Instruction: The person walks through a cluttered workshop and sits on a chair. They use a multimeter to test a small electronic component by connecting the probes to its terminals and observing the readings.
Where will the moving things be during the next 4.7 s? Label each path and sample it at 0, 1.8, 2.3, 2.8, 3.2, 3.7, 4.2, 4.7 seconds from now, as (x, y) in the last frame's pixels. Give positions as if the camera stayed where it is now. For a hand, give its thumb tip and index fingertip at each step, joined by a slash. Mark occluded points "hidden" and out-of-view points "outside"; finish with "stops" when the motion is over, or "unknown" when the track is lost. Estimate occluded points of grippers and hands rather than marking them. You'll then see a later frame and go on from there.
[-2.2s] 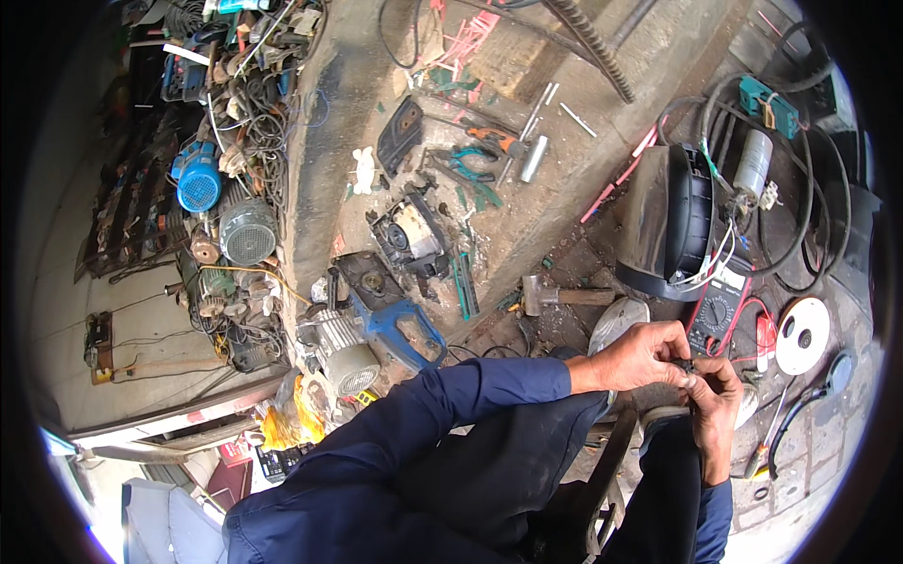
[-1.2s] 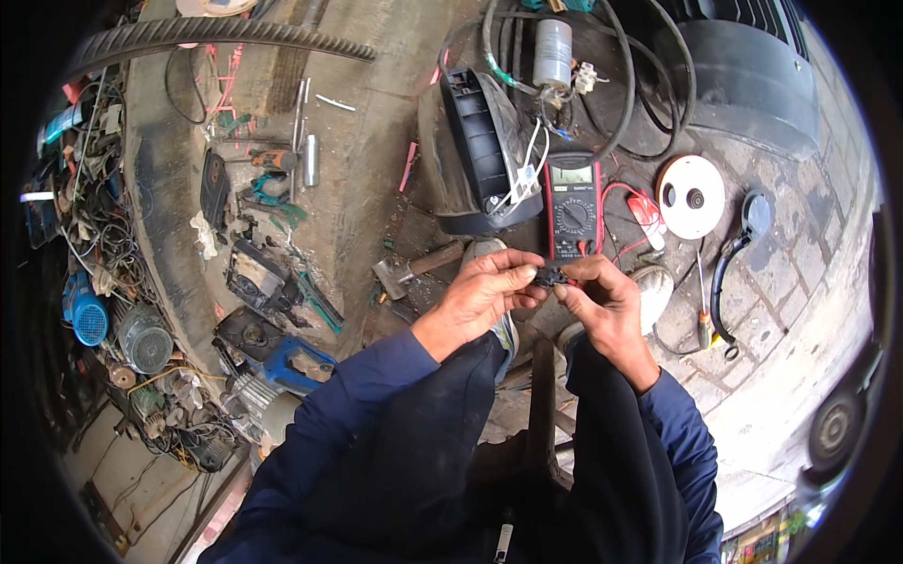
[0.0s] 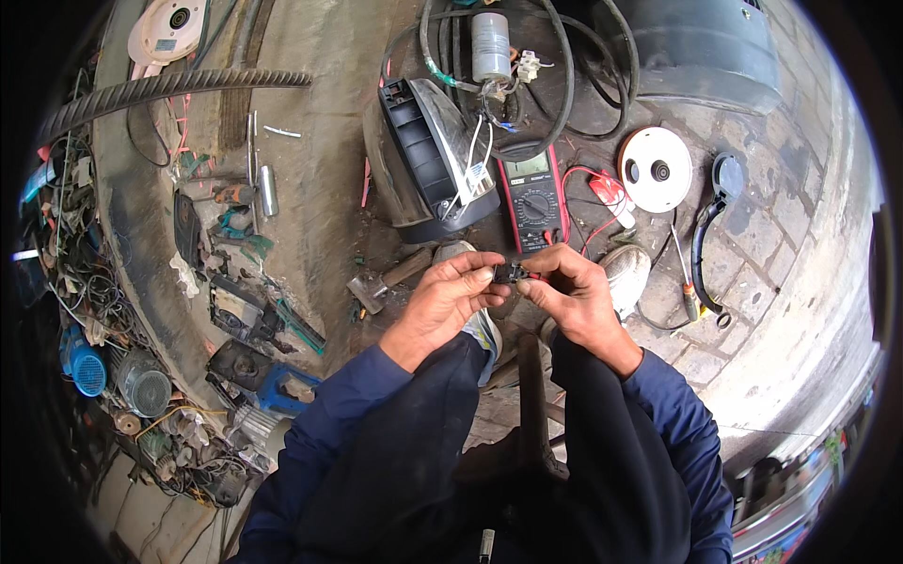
small black electronic component: (508, 272) (507, 267) (495, 268) (491, 263) (493, 261) (504, 277) (501, 275) (494, 277)
red multimeter probe: (536, 276) hidden (539, 293) hidden hidden hidden hidden (522, 288)
black multimeter probe: hidden (546, 298) (537, 296) (534, 285) (538, 287) (532, 291) (528, 296) (514, 290)
left hand: (484, 270)/(498, 260) (498, 285)/(496, 266) (478, 268)/(485, 263) (468, 265)/(478, 259) (475, 273)/(478, 258) (496, 294)/(498, 263) (507, 284)/(506, 266) (498, 287)/(499, 268)
right hand: (523, 287)/(528, 273) (531, 263)/(525, 264) (514, 259)/(511, 265) (527, 253)/(519, 256) (528, 261)/(520, 261) (526, 270)/(518, 265) (518, 271)/(520, 273) (516, 295)/(513, 285)

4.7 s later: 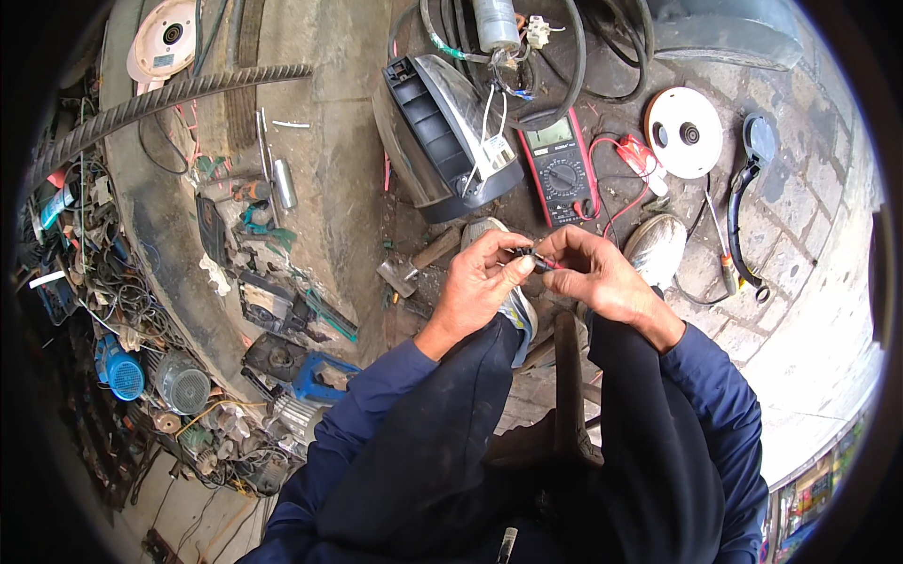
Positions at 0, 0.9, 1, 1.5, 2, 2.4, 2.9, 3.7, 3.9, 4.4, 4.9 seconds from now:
black multimeter probe: (543, 266) (550, 279) (553, 281) (554, 277) (557, 284) (557, 284) hidden hidden hidden hidden hidden
left hand: (527, 264)/(527, 244) (521, 276)/(525, 256) (521, 276)/(525, 256) (518, 271)/(521, 252) (522, 276)/(525, 257) (526, 276)/(525, 255) (524, 270)/(522, 253) (518, 269)/(513, 247) (519, 276)/(512, 251) (518, 279)/(513, 253) (504, 254)/(519, 246)

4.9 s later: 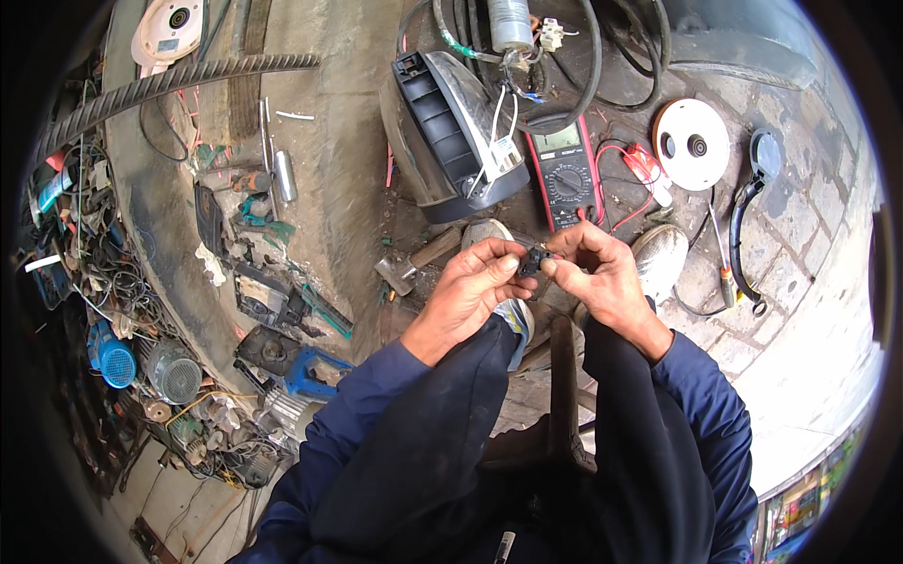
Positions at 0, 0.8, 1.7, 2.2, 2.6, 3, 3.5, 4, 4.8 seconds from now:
small black electronic component: (532, 261) (527, 273) stops
right hand: (546, 269)/(552, 254) (538, 283)/(543, 269) stops

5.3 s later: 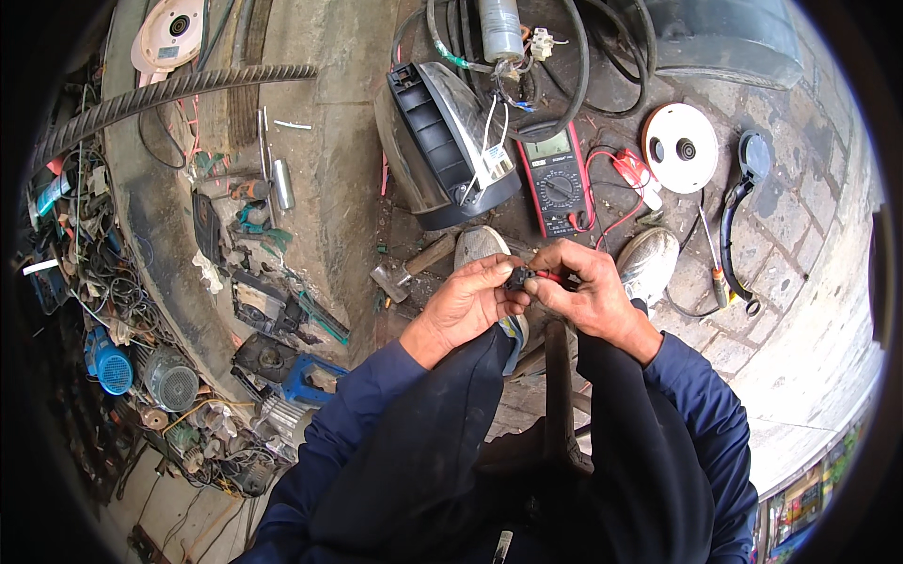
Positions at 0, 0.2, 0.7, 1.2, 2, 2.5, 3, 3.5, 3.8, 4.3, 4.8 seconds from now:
small black electronic component: (519, 278) (520, 278) (494, 274) (515, 263) hidden hidden hidden hidden hidden hidden hidden
red multimeter probe: (550, 276) (550, 276) hidden hidden hidden hidden hidden hidden hidden hidden (527, 275)
black multimeter probe: hidden hidden hidden (565, 286) (549, 284) (552, 287) (538, 315) (535, 320) (535, 318) (534, 317) (521, 305)
left hand: (499, 266)/(523, 262) (501, 266)/(520, 260) (487, 258)/(498, 258) (552, 264)/(546, 254) (546, 258)/(542, 252) (547, 260)/(542, 256) (533, 291)/(527, 281) (531, 301)/(525, 292) (527, 296)/(523, 294) (521, 280)/(519, 295) (505, 265)/(507, 279)
right hand: (534, 287)/(539, 271) (535, 286)/(539, 271) (543, 264)/(543, 254) (551, 242)/(550, 238) (549, 246)/(545, 238) (549, 248)/(545, 240) (533, 279)/(531, 272) (534, 288)/(532, 282) (534, 290)/(532, 282) (530, 287)/(533, 282) (540, 282)/(540, 277)

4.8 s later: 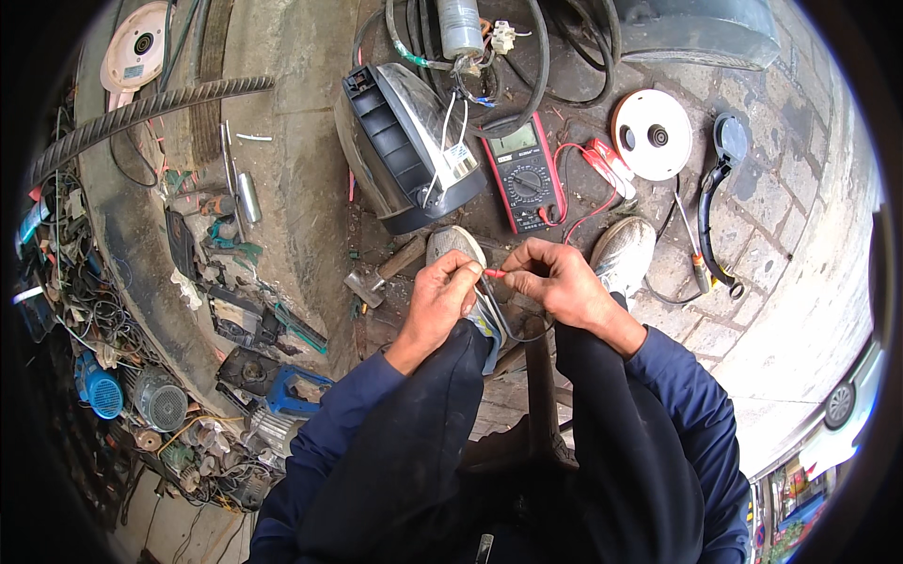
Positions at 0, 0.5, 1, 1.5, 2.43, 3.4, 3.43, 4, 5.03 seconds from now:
red multimeter probe: (498, 274) (511, 255) (491, 267) (482, 244) (478, 242) (490, 252) stops
black multimeter probe: (494, 305) (486, 300) (470, 294) (465, 279) (464, 279) (473, 290) stops
left hand: (475, 265)/(478, 279) (468, 263)/(473, 274) (443, 272)/(442, 274) (430, 259)/(430, 264) (425, 257)/(429, 265) (442, 264)/(440, 274) stops
right hand: (512, 281)/(512, 275) (527, 264)/(526, 251) (527, 271)/(532, 261) (495, 307)/(500, 291) (509, 290)/(511, 275) (530, 254)/(530, 243) stops

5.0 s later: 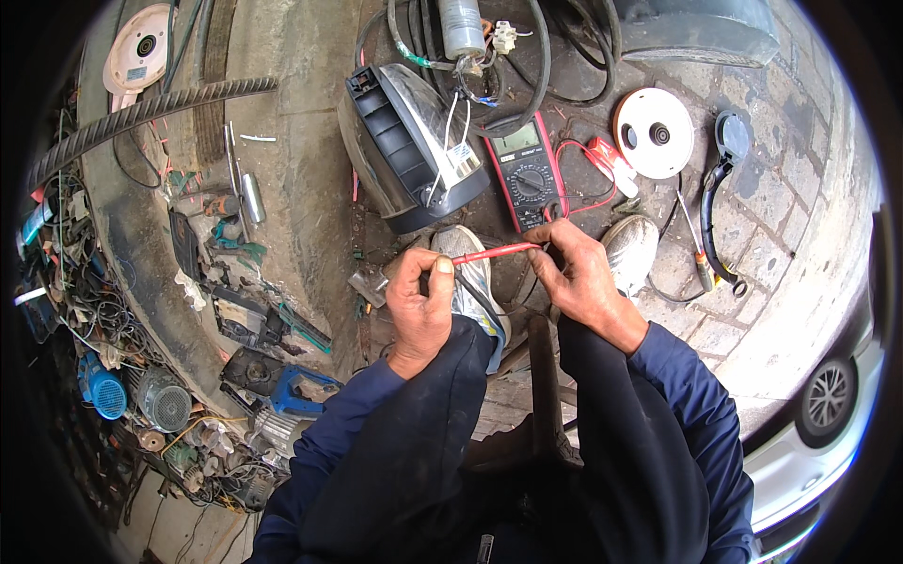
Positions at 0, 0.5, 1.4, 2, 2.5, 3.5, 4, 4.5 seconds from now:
left hand: (445, 263)/(444, 273) (450, 264)/(450, 272) (454, 262)/(454, 271) (453, 264)/(456, 276) (455, 265)/(458, 275) (462, 266)/(463, 275) stops
right hand: (539, 255)/(536, 240) (525, 261)/(525, 245) (527, 264)/(528, 252) (527, 264)/(528, 250) (525, 266)/(525, 256) (537, 191)/(546, 176) (540, 191)/(539, 183) (544, 196)/(536, 183)

